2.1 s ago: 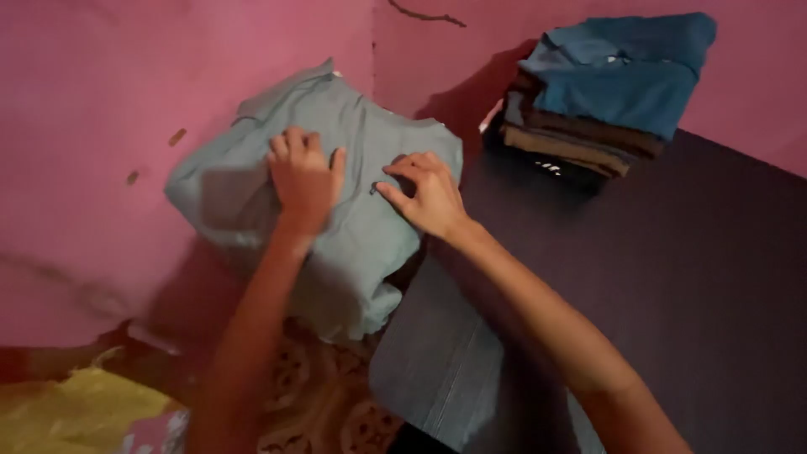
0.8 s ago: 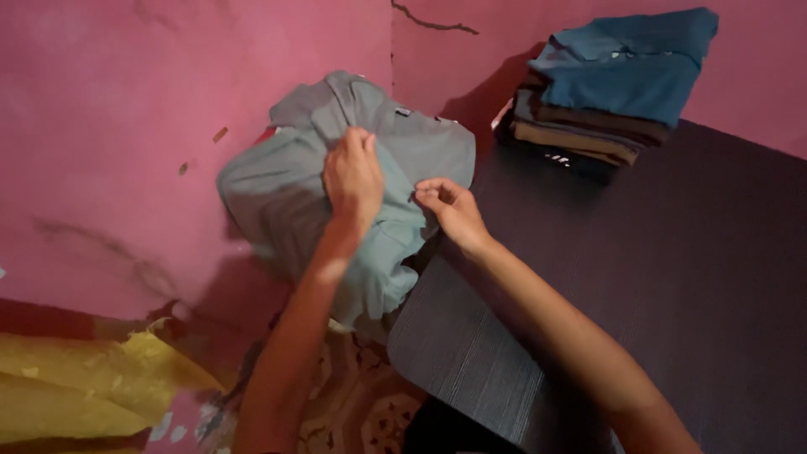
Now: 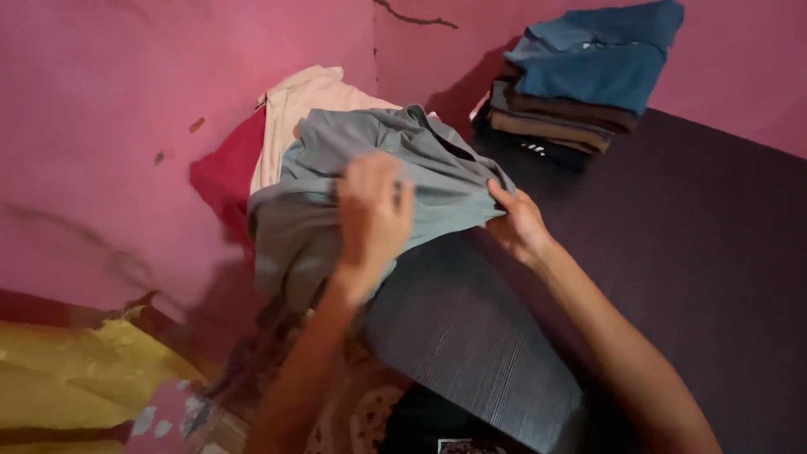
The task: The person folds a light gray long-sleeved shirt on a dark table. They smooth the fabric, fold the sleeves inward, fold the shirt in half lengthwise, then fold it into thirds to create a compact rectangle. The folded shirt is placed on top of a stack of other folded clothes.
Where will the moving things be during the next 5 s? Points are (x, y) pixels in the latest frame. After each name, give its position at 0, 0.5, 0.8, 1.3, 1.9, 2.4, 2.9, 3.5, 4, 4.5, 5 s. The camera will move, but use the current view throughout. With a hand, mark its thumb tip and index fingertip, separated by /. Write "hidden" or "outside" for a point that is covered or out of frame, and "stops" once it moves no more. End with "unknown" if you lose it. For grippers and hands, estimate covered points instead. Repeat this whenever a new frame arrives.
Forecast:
light gray T-shirt: (359, 195) (393, 209) (415, 224) (437, 238) (559, 258) (643, 295) (656, 310) (663, 292) (654, 292) (641, 305) (628, 311)
left hand: (413, 178)/(403, 171) (399, 180)/(380, 183) (472, 192)/(446, 202) (542, 252)/(520, 261) (687, 340)/(676, 346) (742, 385)/(728, 389) (597, 252)/(576, 224) (601, 218)/(597, 190) (559, 302)/(566, 294) (505, 336)/(494, 319) (529, 276)/(530, 228)
right hand: (488, 177)/(484, 187) (536, 192)/(527, 199) (586, 203)/(570, 210) (606, 233)/(601, 239) (736, 283)/(744, 293) outside (710, 359)/(720, 325) outside/(747, 396) (710, 406)/(717, 391) outside (760, 323)/(768, 320)

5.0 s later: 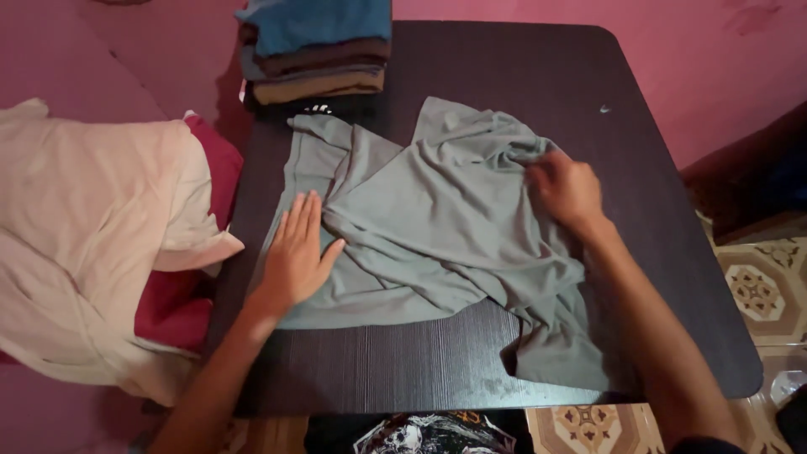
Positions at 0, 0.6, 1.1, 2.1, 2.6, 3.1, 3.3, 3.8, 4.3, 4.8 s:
light gray T-shirt: (435, 224) (447, 250) (428, 229) (437, 217) (439, 202) (437, 195) (442, 202) (454, 207) (449, 213) (436, 223)
left hand: (341, 243)/(314, 198) (311, 201)/(291, 200) (319, 166)/(296, 143) (360, 182)/(333, 152) (372, 201)/(361, 173) (403, 277)/(404, 275) (390, 287)/(389, 284) (506, 337)/(514, 314) (527, 350)/(527, 345) (410, 223)/(414, 206)
right hand: (534, 175)/(540, 169) (608, 206)/(617, 188) (524, 142)/(540, 141) (530, 188)/(539, 161) (539, 205)/(545, 195) (555, 303)/(546, 270) (575, 326)/(561, 301) (605, 255)/(617, 259) (634, 255)/(644, 218) (632, 232)/(652, 216)

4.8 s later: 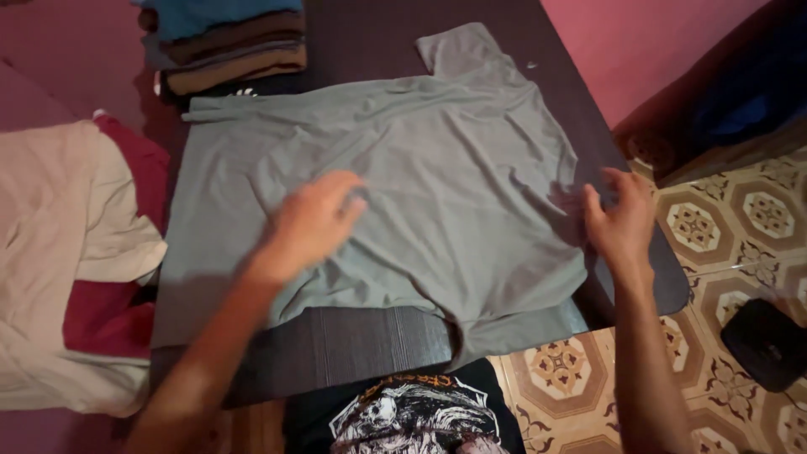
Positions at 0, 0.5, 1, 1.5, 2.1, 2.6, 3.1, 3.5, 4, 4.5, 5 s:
light gray T-shirt: (385, 202) (404, 211) (406, 223) (408, 229) (400, 228) (423, 231) (436, 225) (438, 211) (434, 196) (430, 203) (432, 212)
left hand: (357, 204)/(360, 186) (304, 253)/(262, 211) (293, 238)/(252, 202) (277, 147)/(253, 129) (345, 108)/(342, 101) (492, 105)/(483, 80) (447, 107)/(433, 62) (271, 181)/(255, 154) (270, 148)/(260, 134) (274, 162)/(260, 131) (278, 290)/(239, 245)
right hand: (586, 191)/(604, 173) (565, 225)/(580, 190) (495, 227)/(499, 186) (492, 147)/(494, 120) (494, 112)/(496, 99) (495, 117)/(504, 85) (511, 115)/(520, 82) (512, 98)/(513, 73) (317, 344)/(298, 309) (350, 354)/(316, 326) (513, 225)/(525, 183)

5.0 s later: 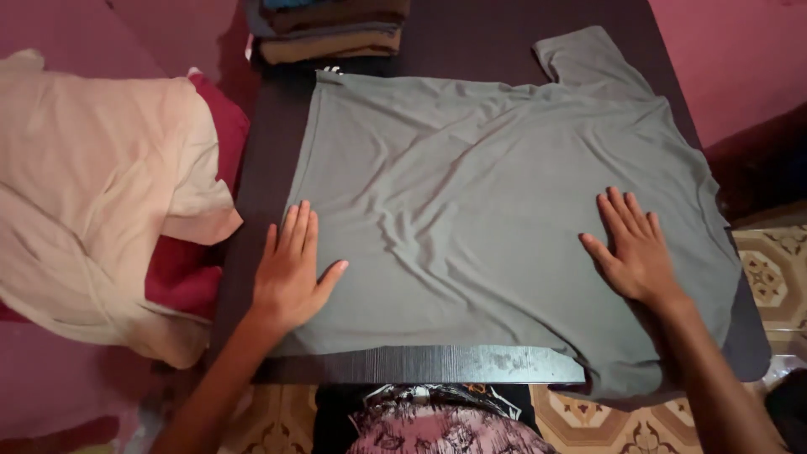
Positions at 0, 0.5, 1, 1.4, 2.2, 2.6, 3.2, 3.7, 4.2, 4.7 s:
light gray T-shirt: (502, 212) (500, 205) (505, 219) (505, 219) (490, 221) (481, 219) (480, 214) (483, 230) (470, 228) (467, 236)
left hand: (342, 265)/(312, 214) (389, 330)/(389, 324) (360, 226)/(361, 217) (351, 232)/(321, 187) (306, 77)/(300, 81) (289, 70)/(277, 55) (315, 72)/(314, 52) (532, 85)/(536, 58) (565, 68)/(553, 57) (542, 61)/(543, 26)
right hand: (587, 240)/(605, 198) (518, 325)/(517, 316) (562, 249)/(560, 235) (552, 251)/(559, 210) (534, 171)/(539, 145) (547, 154)/(552, 132) (575, 132)/(599, 105) (603, 108)/(618, 94) (612, 94)/(616, 82) (637, 95)/(631, 88)

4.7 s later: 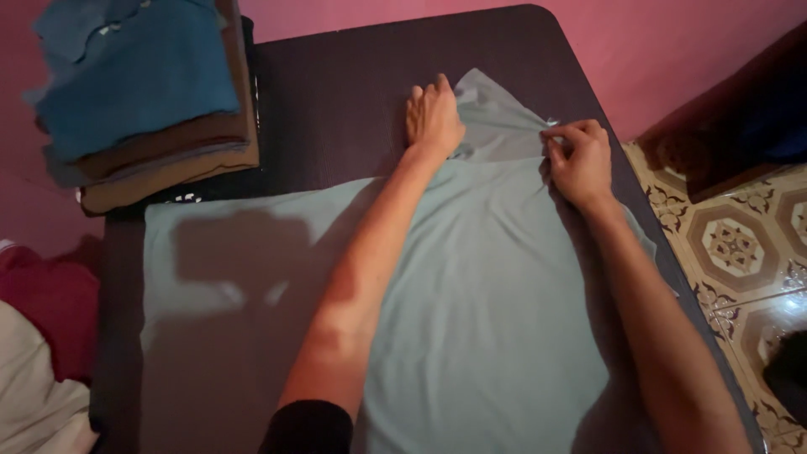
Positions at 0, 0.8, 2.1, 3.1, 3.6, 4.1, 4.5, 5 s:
left hand: (448, 119)/(440, 84) (504, 235)/(524, 251) (447, 171)/(459, 162) (440, 168)/(442, 161) (455, 179)/(453, 154) (454, 172)/(452, 157) (393, 212)/(396, 182) (240, 253)/(195, 219)
right hand: (554, 145)/(546, 138) (567, 161)/(566, 143) (565, 164)/(559, 152) (553, 154)/(563, 140) (530, 178)/(563, 170) (457, 214)/(473, 166) (460, 217)/(470, 169) (470, 214)/(477, 167)

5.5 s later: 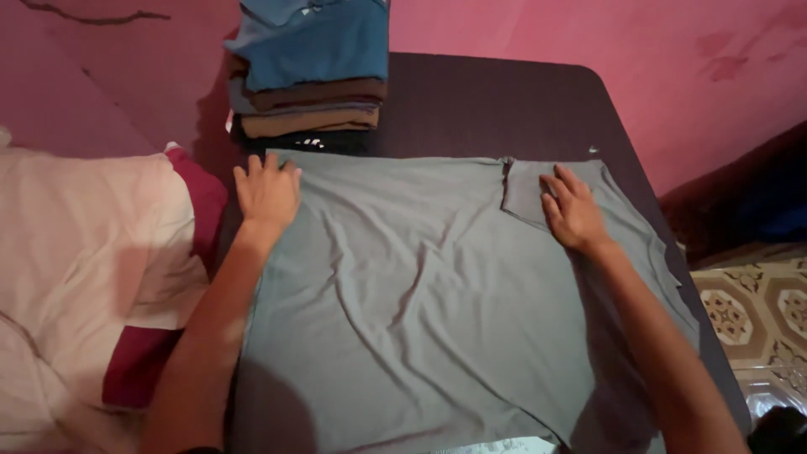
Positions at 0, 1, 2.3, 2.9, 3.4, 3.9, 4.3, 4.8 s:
light gray T-shirt: (456, 293) (459, 289) (457, 284) (461, 280) (455, 279) (442, 269) (446, 272) (463, 294)
left hand: (300, 173)/(290, 170) (286, 160)/(280, 153) (337, 263)/(308, 224) (315, 360)/(277, 307) (307, 354)/(272, 308) outside/(506, 424) outside outside
right hand: (544, 199)/(544, 178) (555, 176)/(556, 162) (516, 244)/(533, 211) (524, 315)/(535, 265) (557, 331)/(563, 304) (658, 433)/(660, 433) (611, 452)/outside outside

